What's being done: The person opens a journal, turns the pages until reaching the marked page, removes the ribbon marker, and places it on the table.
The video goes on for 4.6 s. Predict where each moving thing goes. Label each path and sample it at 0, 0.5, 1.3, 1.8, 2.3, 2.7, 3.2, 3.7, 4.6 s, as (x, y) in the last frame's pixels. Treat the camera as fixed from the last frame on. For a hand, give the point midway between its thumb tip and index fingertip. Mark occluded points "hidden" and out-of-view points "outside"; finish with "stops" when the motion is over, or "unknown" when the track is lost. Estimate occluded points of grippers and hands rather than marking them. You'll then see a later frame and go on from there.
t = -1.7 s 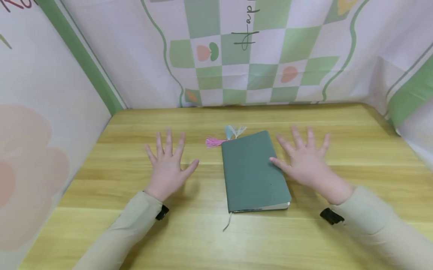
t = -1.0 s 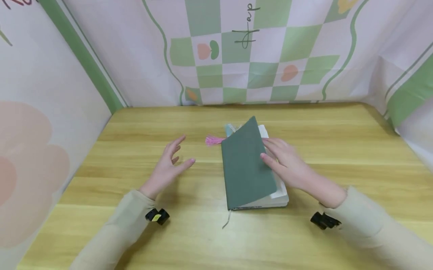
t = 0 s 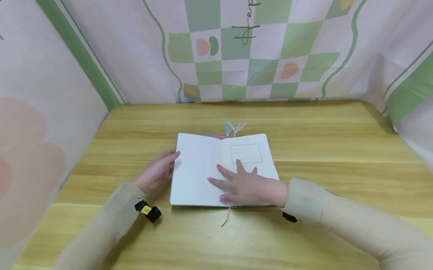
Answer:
left hand: (191, 152) (192, 163) (192, 167) (192, 166) (192, 166) (192, 165) (192, 164) (191, 160) (193, 166)
right hand: (223, 188) (240, 176) (260, 150) (262, 150) (265, 150) (256, 143) (227, 182) (226, 194) (253, 155)

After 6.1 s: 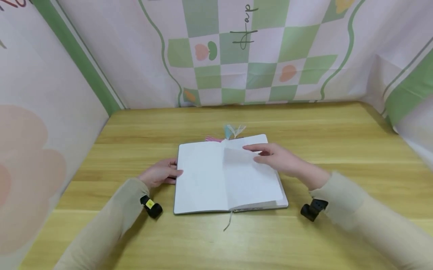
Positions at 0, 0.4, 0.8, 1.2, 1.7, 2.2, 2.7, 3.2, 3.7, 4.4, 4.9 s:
right hand: (257, 152) (256, 145) (241, 156) (227, 183) (228, 193) (235, 189) (249, 165) (256, 152) (257, 152) (259, 162) (256, 169)

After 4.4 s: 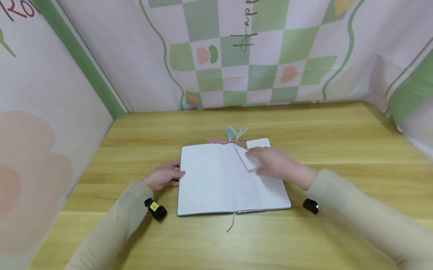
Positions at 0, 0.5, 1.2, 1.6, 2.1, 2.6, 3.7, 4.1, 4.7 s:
red bookmark with patterned ends and pink tassel: (242, 145) (242, 145) (242, 145) (242, 145) (242, 145) (243, 176) (243, 173) (243, 172) (254, 169)
right hand: (261, 163) (258, 169) (225, 189) (221, 197) (226, 180) (248, 153) (250, 151) (252, 149) (267, 143)

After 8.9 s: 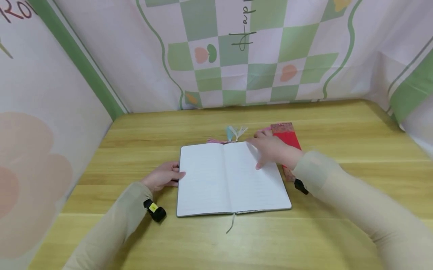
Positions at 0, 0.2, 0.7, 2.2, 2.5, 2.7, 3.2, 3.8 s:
right hand: (260, 154) (260, 156) (257, 168) (228, 198) (228, 199) (232, 196) (251, 161) (260, 149)

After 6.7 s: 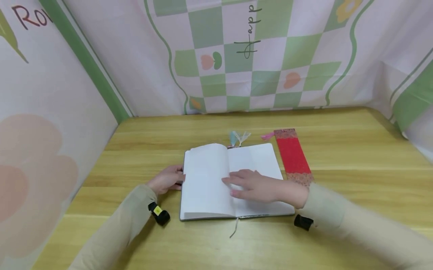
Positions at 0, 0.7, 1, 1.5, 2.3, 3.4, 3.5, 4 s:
right hand: (236, 187) (236, 196) (245, 181) (265, 156) (266, 157) (265, 172) (265, 172) (263, 162)

